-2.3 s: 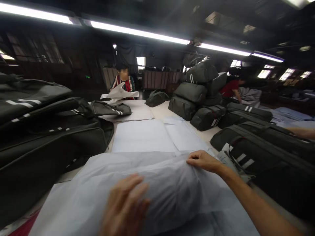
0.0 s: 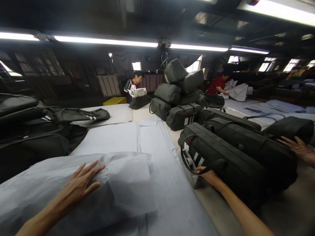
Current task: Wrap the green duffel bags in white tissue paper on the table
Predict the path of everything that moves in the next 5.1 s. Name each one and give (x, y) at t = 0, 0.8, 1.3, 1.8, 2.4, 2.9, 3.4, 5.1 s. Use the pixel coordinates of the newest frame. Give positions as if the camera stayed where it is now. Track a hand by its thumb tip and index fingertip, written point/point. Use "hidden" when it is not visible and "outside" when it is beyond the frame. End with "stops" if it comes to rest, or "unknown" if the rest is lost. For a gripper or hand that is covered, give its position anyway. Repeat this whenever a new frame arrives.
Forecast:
white tissue paper sheet: (79, 190) (83, 185) (86, 184) (89, 183) (82, 188) (71, 193) (87, 192) (87, 182)
right hand: (196, 172)/(196, 171) (207, 137)/(199, 140) (249, 128)/(234, 127) (255, 132)/(252, 128) (197, 171)/(198, 174) unknown

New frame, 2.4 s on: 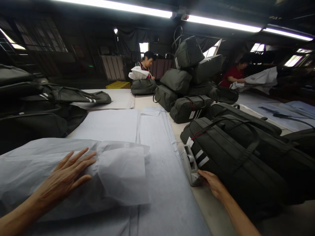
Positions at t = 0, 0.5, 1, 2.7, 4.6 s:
white tissue paper sheet: (69, 177) (53, 184) (74, 182) (75, 171) (33, 193)
left hand: (92, 176)/(96, 160) (94, 179)/(95, 163) (97, 183)/(95, 163) (92, 178)/(95, 161) (11, 170)/(15, 165)

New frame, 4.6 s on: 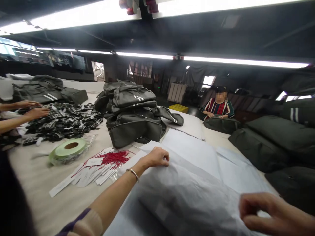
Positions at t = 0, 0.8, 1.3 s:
white tissue paper sheet: (185, 197) (167, 175) (167, 173)
left hand: (169, 165)/(168, 161) (170, 160)/(167, 158) (169, 161)/(166, 155)
right hand: (232, 215)/(233, 216) (173, 166)/(173, 163) (172, 171)/(174, 162)

